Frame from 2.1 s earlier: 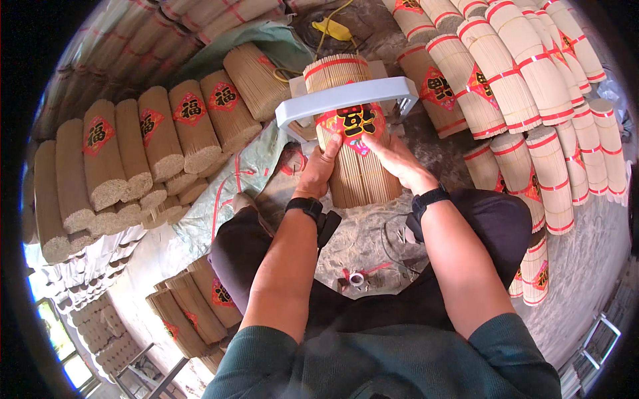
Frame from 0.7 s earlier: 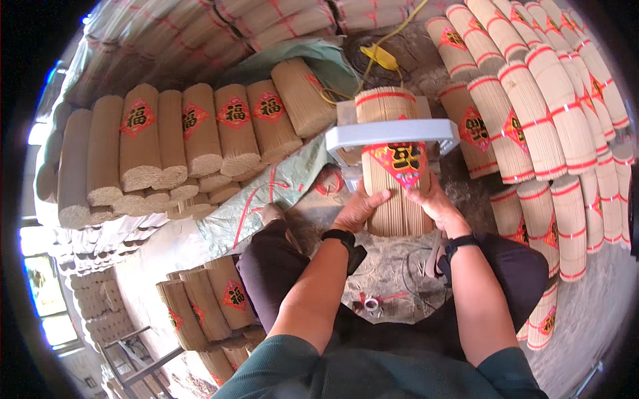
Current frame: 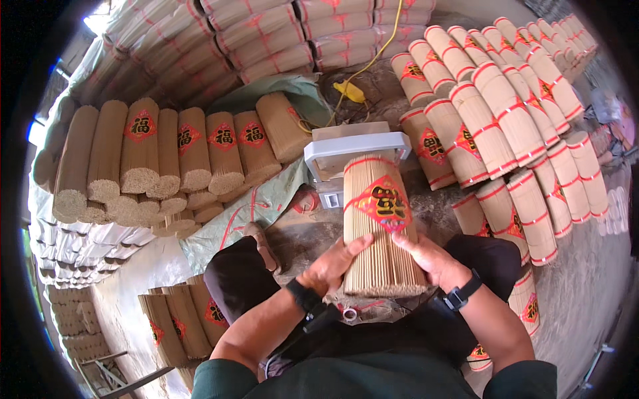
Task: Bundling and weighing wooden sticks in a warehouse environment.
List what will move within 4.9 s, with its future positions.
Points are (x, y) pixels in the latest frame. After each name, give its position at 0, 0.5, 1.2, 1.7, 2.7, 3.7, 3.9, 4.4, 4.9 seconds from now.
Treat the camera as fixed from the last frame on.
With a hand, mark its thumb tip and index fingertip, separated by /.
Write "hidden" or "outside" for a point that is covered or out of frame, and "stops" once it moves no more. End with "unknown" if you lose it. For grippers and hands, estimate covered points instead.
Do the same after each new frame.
stick bundle with red diamond label: (379, 224) (314, 238) (379, 170) (328, 228) (362, 225) (362, 220) stops
left hand: (369, 234)/(381, 234) (299, 308)/(301, 248) (355, 295)/(370, 218) (248, 211)/(306, 193) (349, 202)/(350, 198) (350, 195)/(348, 193) (347, 195)/(346, 193) (337, 206)/(342, 206) (340, 209)/(345, 206)
right hand: (395, 234)/(386, 234) (354, 297)/(362, 221) (477, 225)/(407, 154) (406, 221)/(383, 207) (371, 221)/(374, 201) (370, 210)/(367, 200) (369, 211)/(365, 201) (364, 212)/(361, 200) (362, 212)/(360, 200)

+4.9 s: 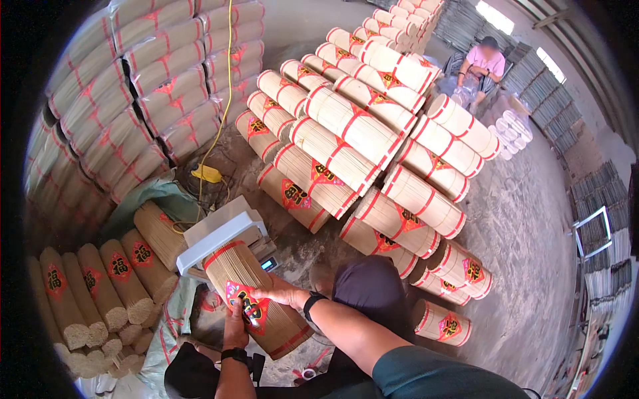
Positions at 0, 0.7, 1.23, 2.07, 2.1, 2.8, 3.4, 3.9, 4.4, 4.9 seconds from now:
stick bundle with red diamond label: (257, 299) (258, 300) (276, 312) (438, 284) (421, 285) (401, 309) (387, 308) (395, 294) (432, 260) (454, 208)
left hand: (236, 299)/(240, 293) (235, 300)/(243, 294) (210, 333)/(236, 312) (293, 286)/(290, 279) (309, 268)/(301, 259) (306, 239)/(297, 221) (300, 220)/(296, 199) (266, 232)/(272, 208) (319, 357)/(314, 343) (273, 342)/(271, 333)
right hand: (252, 296)/(248, 282) (253, 295)/(251, 281) (288, 290)/(271, 298) (427, 257)/(359, 282) (421, 258)/(352, 286) (413, 272)/(328, 312) (386, 273)/(314, 308) (391, 256)/(318, 291) (414, 244)/(370, 240) (487, 216)/(466, 206)

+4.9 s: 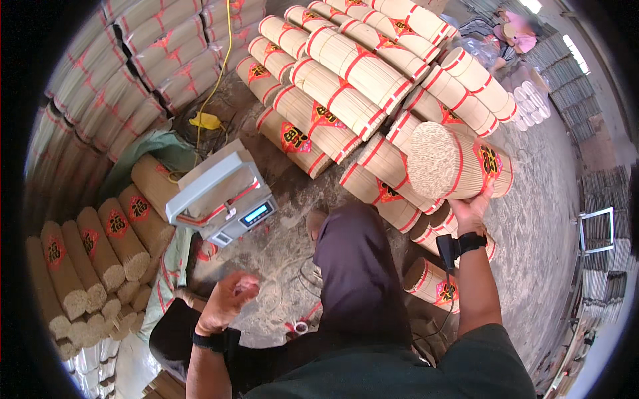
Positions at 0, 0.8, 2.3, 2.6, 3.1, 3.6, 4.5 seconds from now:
stick bundle with red diamond label: (461, 163) (452, 129) hidden hidden hidden hidden hidden
left hand: (258, 293)/(257, 283) (260, 286)/(259, 277) outside outside outside outside unknown
right hand: (496, 176)/(475, 163) (474, 136)/(462, 139) unknown

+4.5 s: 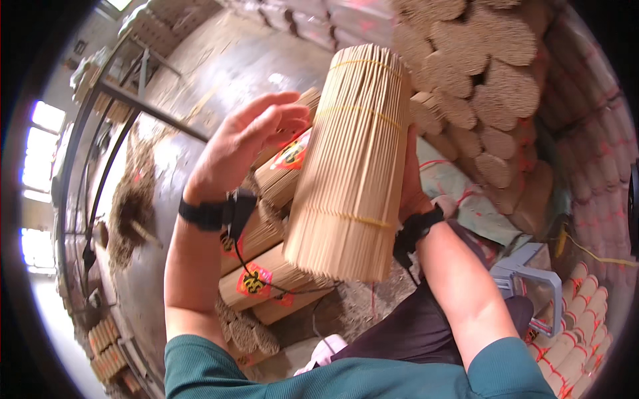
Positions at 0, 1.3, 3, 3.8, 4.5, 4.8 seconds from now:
stick bundle with red diamond label: (351, 165) (523, 331) (449, 286) (490, 304) (533, 334) (535, 354)
left hand: (277, 106)/(300, 99) (544, 338)/(545, 321) (468, 255)/(461, 263) (495, 277)/(488, 272) (538, 304)/(543, 312) (537, 304)/(543, 315)
right hand: (417, 126)/(367, 126) (542, 345)/(529, 320) (466, 305)/(458, 301) (512, 306)/(504, 292) (534, 390)/(595, 343) (511, 378)/(558, 338)

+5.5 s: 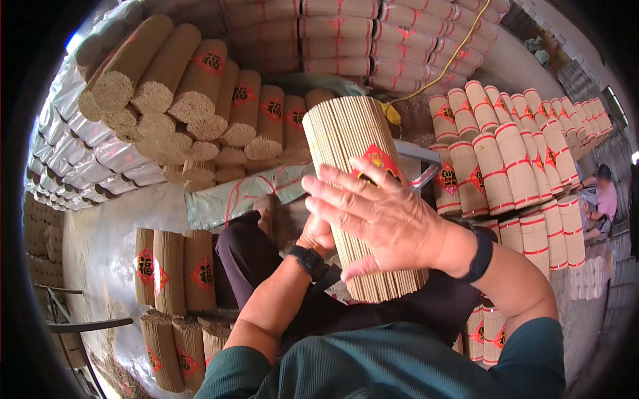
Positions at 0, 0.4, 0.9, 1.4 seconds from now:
stick bundle with red diamond label: (363, 199) (362, 203) (365, 206) (379, 218)
left hand: (318, 209)/(360, 172) (306, 179)/(360, 173) (315, 182)/(362, 184) (351, 189)/(371, 196)
right hand: (351, 276)/(319, 202) (372, 247)/(361, 169) (421, 170)/(402, 162) (422, 201)/(386, 203)

